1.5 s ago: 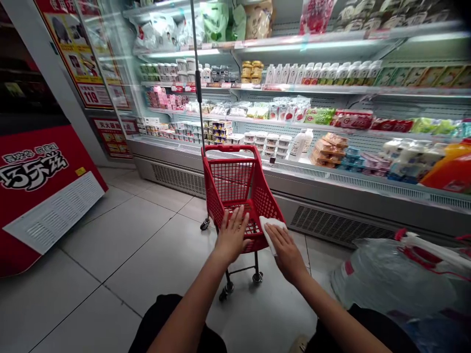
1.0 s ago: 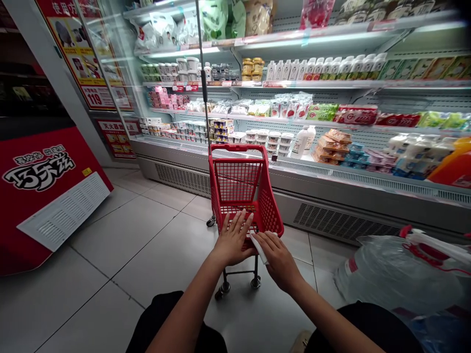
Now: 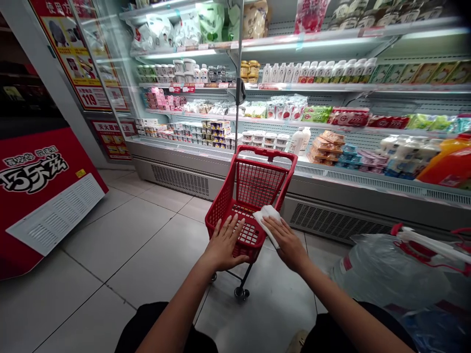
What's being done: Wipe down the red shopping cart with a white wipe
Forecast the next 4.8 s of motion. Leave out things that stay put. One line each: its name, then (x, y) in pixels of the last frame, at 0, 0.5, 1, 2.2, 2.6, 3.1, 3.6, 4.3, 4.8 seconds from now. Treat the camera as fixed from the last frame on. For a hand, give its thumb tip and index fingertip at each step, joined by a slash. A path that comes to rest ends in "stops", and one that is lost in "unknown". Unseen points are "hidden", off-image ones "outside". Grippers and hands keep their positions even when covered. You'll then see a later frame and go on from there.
white wipe: (268, 221) (264, 212) (246, 231) (265, 206) (247, 220) (270, 208) (292, 197) (289, 201) (275, 217)
left hand: (248, 258)/(243, 221) (235, 249)/(227, 216) (244, 245)/(235, 215) (227, 239)/(226, 212) (238, 234)/(238, 210) (240, 233)/(242, 209) (240, 236)/(244, 213) (249, 235)/(256, 214) (263, 235)/(268, 214)
right hand: (282, 242)/(262, 220) (277, 234)/(259, 214) (264, 252)/(238, 234) (271, 219)/(258, 204) (254, 238)/(238, 220) (273, 220)/(261, 206) (294, 210)/(285, 195) (293, 214)/(282, 200) (286, 234)/(268, 217)

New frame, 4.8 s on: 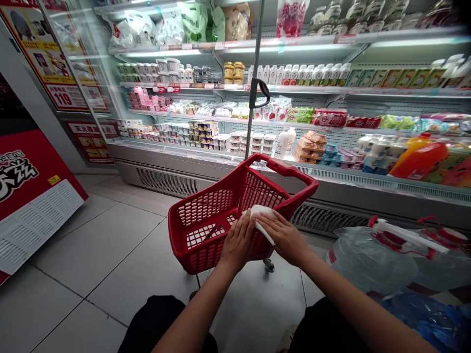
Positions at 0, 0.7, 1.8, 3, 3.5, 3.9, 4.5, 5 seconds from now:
small red shopping cart: (235, 212) (236, 212) (236, 210) (240, 205) (242, 203) (242, 200) (247, 199) (251, 201)
white wipe: (261, 218) (289, 192) (270, 205) (254, 210) (250, 214) (258, 207) (268, 201) (250, 220)
left hand: (251, 236)/(254, 215) (253, 235)/(263, 214) (250, 233)/(260, 213) (239, 236)/(245, 216) (243, 239)/(245, 217) (237, 237)/(237, 214) (237, 247)/(242, 223) (250, 254)/(245, 222)
right hand: (273, 234)/(255, 218) (298, 208)/(284, 193) (279, 219)/(264, 206) (266, 225)/(251, 210) (255, 231)/(243, 214) (264, 219)/(253, 206) (274, 215)/(264, 201) (257, 239)/(243, 223)

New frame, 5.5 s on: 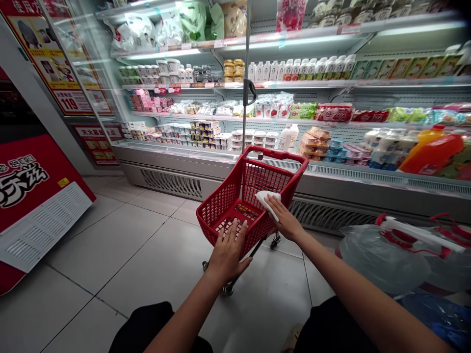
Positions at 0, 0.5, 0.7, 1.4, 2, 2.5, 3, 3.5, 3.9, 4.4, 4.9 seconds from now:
small red shopping cart: (249, 201) (245, 199) (240, 199) (238, 201) (236, 198) (231, 197) stops
white wipe: (268, 201) (246, 225) (245, 226) (262, 228) (250, 231) (264, 221) (259, 227) (251, 237) (280, 215) (260, 227) (269, 220)
left hand: (250, 256)/(246, 223) (251, 248)/(252, 222) (238, 238)/(237, 213) (261, 252)/(260, 223) (245, 244)/(242, 217) (236, 242)/(238, 216) (241, 240)/(244, 215) (245, 241)/(244, 214) (242, 242)/(241, 214) (246, 241)/(240, 216) (246, 245)/(241, 218)
right hand: (271, 214)/(265, 198) (247, 244)/(241, 225) (249, 243)/(239, 228) (260, 251)/(258, 231) (247, 247)/(245, 227) (265, 236)/(262, 218) (263, 242)/(258, 223) (252, 251)/(245, 231) (283, 228)/(278, 212) (269, 240)/(259, 224) unknown

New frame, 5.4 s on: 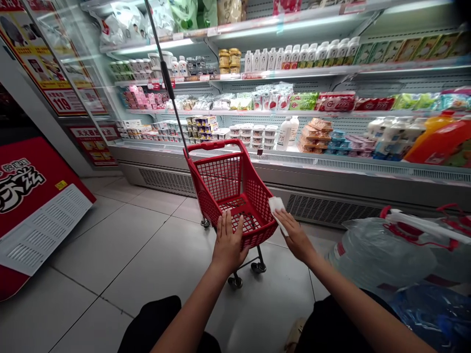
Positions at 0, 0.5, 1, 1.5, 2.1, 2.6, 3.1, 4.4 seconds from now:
small red shopping cart: (232, 194) (230, 195) (231, 195) (234, 195) (232, 198) (234, 199) (236, 199) (239, 206)
white wipe: (277, 211) (283, 211) (260, 228) (275, 227) (285, 229) (263, 221) (297, 218) (267, 215)
left hand: (249, 244)/(244, 217) (247, 243)/(247, 217) (252, 243)/(252, 219) (250, 239)/(253, 214) (253, 234)/(252, 208) (252, 230)/(251, 208) (228, 224)/(236, 202) (223, 218)/(227, 201)
right hand: (287, 234)/(273, 213) (296, 238)/(275, 215) (269, 257)/(251, 230) (286, 247)/(267, 226) (292, 255)/(279, 229) (267, 233)/(258, 209) (293, 228)/(289, 210) (264, 220)/(254, 207)

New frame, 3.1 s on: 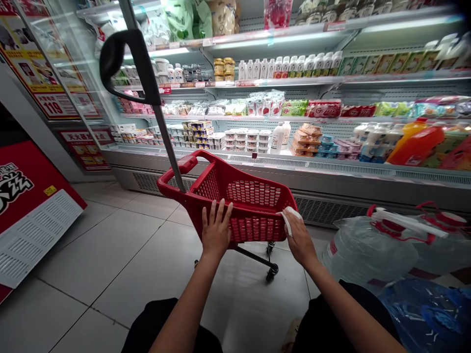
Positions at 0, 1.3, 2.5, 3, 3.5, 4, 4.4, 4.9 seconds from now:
white wipe: (290, 218) (261, 216) (257, 218) (253, 216) (275, 217) (262, 216) (263, 217) (249, 218)
left hand: (224, 226)/(231, 204) (219, 220)/(223, 203) (221, 224)/(232, 203) (223, 221)/(229, 204) (217, 220)/(224, 206) (216, 220)/(223, 206) (217, 220)/(224, 206) (228, 223)/(233, 202)
right hand: (286, 228)/(282, 211) (259, 220)/(249, 209) (250, 225)/(246, 206) (249, 227)/(246, 208) (268, 220)/(266, 204) (262, 233)/(256, 215) (269, 228)/(260, 211) (257, 230)/(246, 210)

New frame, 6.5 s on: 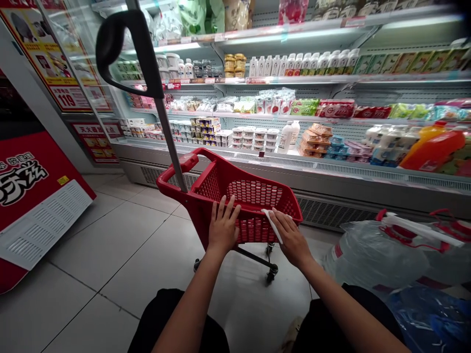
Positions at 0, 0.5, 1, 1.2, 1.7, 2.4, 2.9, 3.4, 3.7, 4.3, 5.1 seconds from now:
white wipe: (272, 222) (249, 216) (285, 228) (268, 228) (277, 227) (256, 217) (285, 232) (264, 241) (276, 242) (309, 205) (284, 216)
left hand: (235, 226)/(241, 206) (235, 223)/(241, 204) (236, 225)/(244, 204) (239, 225)/(247, 203) (240, 226)/(249, 204) (244, 228)/(247, 203) (244, 229)/(246, 202) (252, 222)/(241, 203) (256, 231)/(243, 208) (257, 238)/(249, 212) unknown
right hand: (281, 233)/(272, 214) (253, 227)/(242, 206) (283, 231)/(281, 213) (270, 232)/(266, 212) (290, 246)/(275, 223) (259, 229)/(249, 209) (286, 237)/(278, 220) (277, 265)/(258, 242) (282, 255)/(276, 235) (307, 220)/(306, 204) (301, 240)/(279, 221)

